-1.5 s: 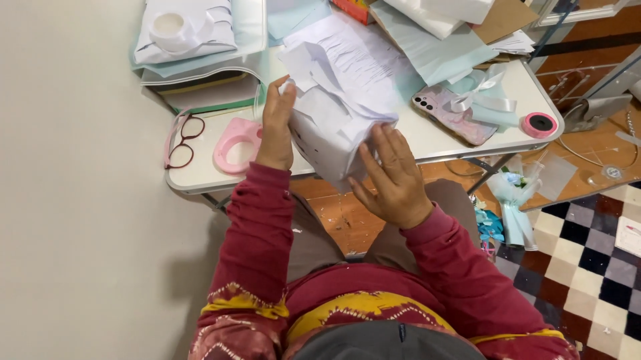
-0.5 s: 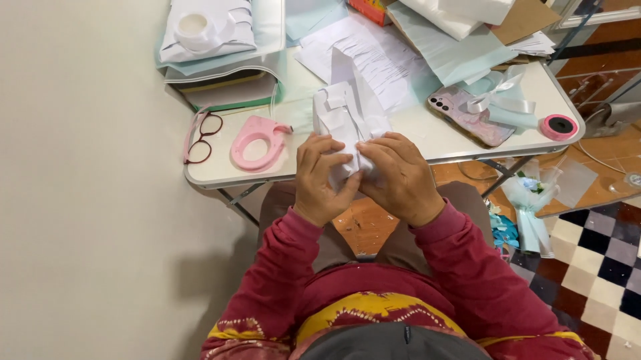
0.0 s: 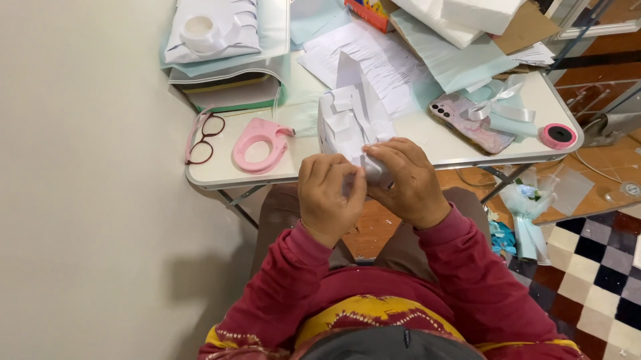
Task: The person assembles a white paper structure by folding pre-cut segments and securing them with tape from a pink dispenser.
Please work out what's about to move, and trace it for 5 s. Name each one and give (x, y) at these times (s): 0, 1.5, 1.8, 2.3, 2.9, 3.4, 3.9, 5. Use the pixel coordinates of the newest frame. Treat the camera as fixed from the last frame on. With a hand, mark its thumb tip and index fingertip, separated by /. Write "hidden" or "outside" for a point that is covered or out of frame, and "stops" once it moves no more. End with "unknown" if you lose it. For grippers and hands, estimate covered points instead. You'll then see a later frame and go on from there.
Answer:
white paper-wrapped box: (356, 125) (351, 102) (357, 105) (365, 114) stops
pink tape dispenser: (260, 145) (260, 145) (260, 145) (260, 141) (312, 132) (307, 134) (299, 151) (262, 151)
left hand: (360, 170)/(356, 174) (364, 138)/(360, 124) (360, 142)/(353, 118) (289, 157)/(257, 143) (334, 165)/(326, 157) (331, 166)/(320, 160) (306, 186)/(308, 185) (287, 170)/(270, 141)
right hand: (357, 175)/(369, 146) (374, 135)/(389, 119) (373, 140)/(382, 118) (390, 160)/(424, 120) (362, 183)/(374, 144) (353, 175)/(363, 161) (354, 169)/(374, 178) (407, 116)/(409, 112)

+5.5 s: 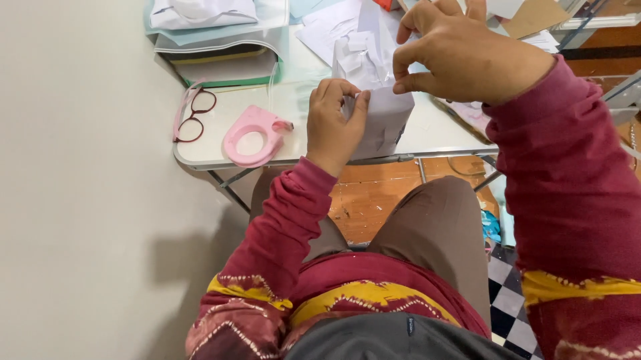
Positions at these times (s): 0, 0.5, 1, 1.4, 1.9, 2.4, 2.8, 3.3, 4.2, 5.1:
white paper-wrapped box: (375, 92) (375, 92) (375, 92) (370, 95) (379, 88) (379, 111) (380, 100) (372, 100) (384, 106) (384, 106)
pink tape dispenser: (254, 135) (254, 135) (254, 135) (254, 135) (254, 135) (254, 135) (254, 135) (254, 135) (254, 135) (265, 104)
left hand: (363, 95)/(356, 98) (360, 95)/(352, 101) (360, 98)/(354, 102) (351, 95)/(332, 74) (333, 71)/(362, 50) (363, 64)/(359, 47) (394, 126)/(384, 75) (390, 129)/(398, 83) (393, 119)/(383, 59) (291, 145)/(284, 131)
right hand: (400, 89)/(407, 82) (388, 91)/(405, 85) (381, 99)/(421, 70) (410, 53)/(402, 67) (397, 157)/(407, 104) (426, 120)/(443, 89) (416, 79)/(412, 62) (411, 78)/(410, 59) (399, 101)/(426, 57) (366, 173)/(391, 140)

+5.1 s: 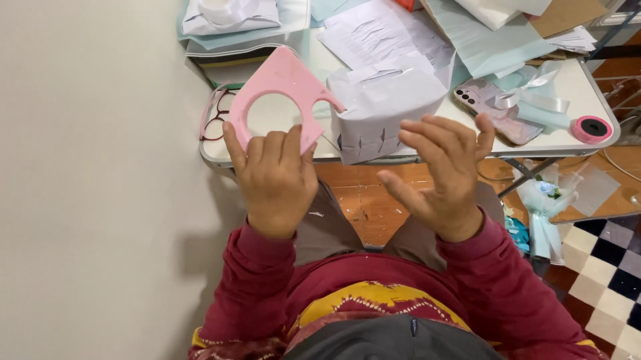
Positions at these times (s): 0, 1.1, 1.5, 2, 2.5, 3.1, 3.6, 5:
white paper-wrapped box: (387, 108) (387, 108) (387, 108) (387, 108) (387, 108) (387, 108) (387, 108) (418, 104)
pink tape dispenser: (280, 103) (367, 154) (267, 113) (278, 110) (269, 122) stops
left hand: (305, 142)/(299, 129) (353, 195)/(363, 184) (280, 138)/(275, 138) (293, 122)/(281, 97) (423, 107)/(417, 75) (421, 121)/(413, 92) (414, 117)/(414, 91) (383, 128)/(348, 88)
right hand: (376, 170)/(402, 138) (446, 132)/(448, 145) (452, 87)/(499, 52) (439, 79)/(453, 60) (427, 84)/(426, 69) (408, 74)/(404, 67) (412, 70)/(414, 57) (412, 166)/(460, 99)

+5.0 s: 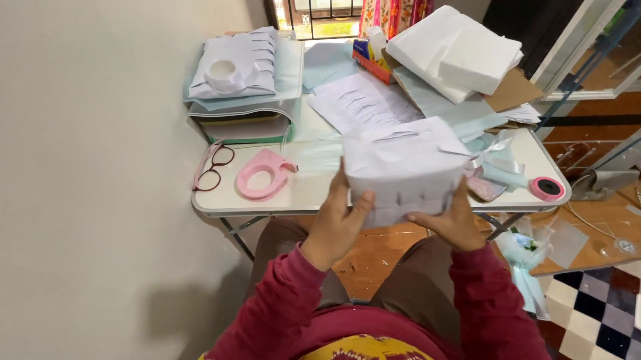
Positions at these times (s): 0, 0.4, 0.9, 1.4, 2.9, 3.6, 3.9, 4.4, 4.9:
white paper-wrapped box: (405, 170) (531, 181) (600, 182) (619, 184) (375, 174) (369, 170) stops
white pre-cut paper sheet: hidden hidden (385, 117) (381, 117) (375, 218) (371, 215) (371, 213) (376, 210) (370, 204)
left hand: (374, 187)/(343, 151) (470, 202)/(468, 152) (392, 166)/(379, 155) (361, 156)/(364, 163) (338, 243)/(343, 242) (337, 240)/(341, 239) (332, 238)/(338, 237) (329, 223)/(330, 221) (352, 214)/(350, 207)
right hand: (399, 220)/(439, 161) (533, 229)/(538, 179) (596, 243)/(589, 202) (609, 247)/(604, 200) (413, 166)/(418, 156) (413, 171)/(411, 161) (414, 169)/(414, 161) (400, 228)/(401, 210) (401, 203)/(408, 204)

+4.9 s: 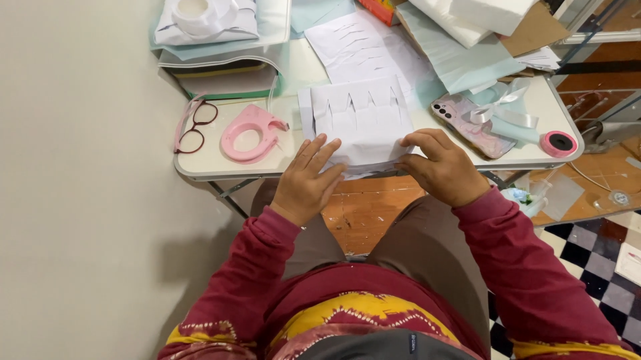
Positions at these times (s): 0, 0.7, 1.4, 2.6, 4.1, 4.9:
pink tape dispenser: (251, 133) (251, 133) (251, 133) (299, 177) (252, 154) (239, 156)
white pre-cut paper sheet: (361, 165) (358, 168) (366, 187) (366, 187) (366, 187) (359, 188)
left hand: (343, 174)/(341, 166) (338, 163)/(331, 166) (328, 164)/(322, 146) (323, 221)/(312, 208) (266, 184)/(258, 180) (346, 162)/(359, 132)
right hand: (396, 161)/(404, 161) (394, 152)/(405, 153) (403, 171)/(405, 160) (334, 227)/(350, 187) (406, 211)/(424, 163) (422, 194)/(419, 184)

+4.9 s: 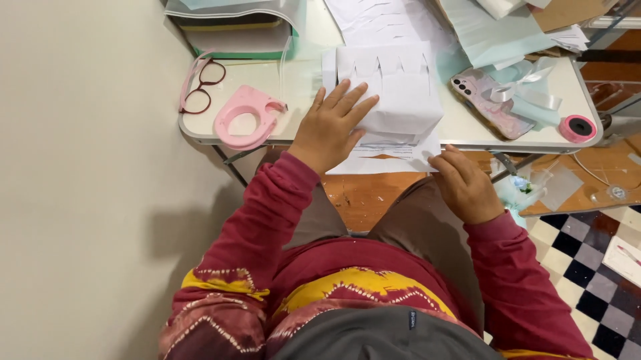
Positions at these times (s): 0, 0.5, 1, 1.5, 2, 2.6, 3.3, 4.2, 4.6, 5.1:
white pre-cut paper sheet: (383, 150) (385, 150) (395, 138) (394, 132) (395, 130) (390, 124) (375, 124) (377, 123) (374, 121) (371, 124)
left hand: (359, 132)/(376, 99) (352, 124)/(368, 98) (377, 199)/(387, 123) (355, 134)/(348, 135) (353, 126)/(347, 130) (354, 120)/(358, 115) (348, 115)/(360, 109) stops
right hand: (435, 169)/(433, 159) (437, 154)/(439, 142) (439, 144)/(444, 125) (445, 122)/(457, 105) (444, 111)/(460, 96) (408, 132)/(403, 132) (364, 136)/(362, 137) (359, 130)/(364, 112) (362, 117)/(363, 107) (362, 116)/(369, 118)

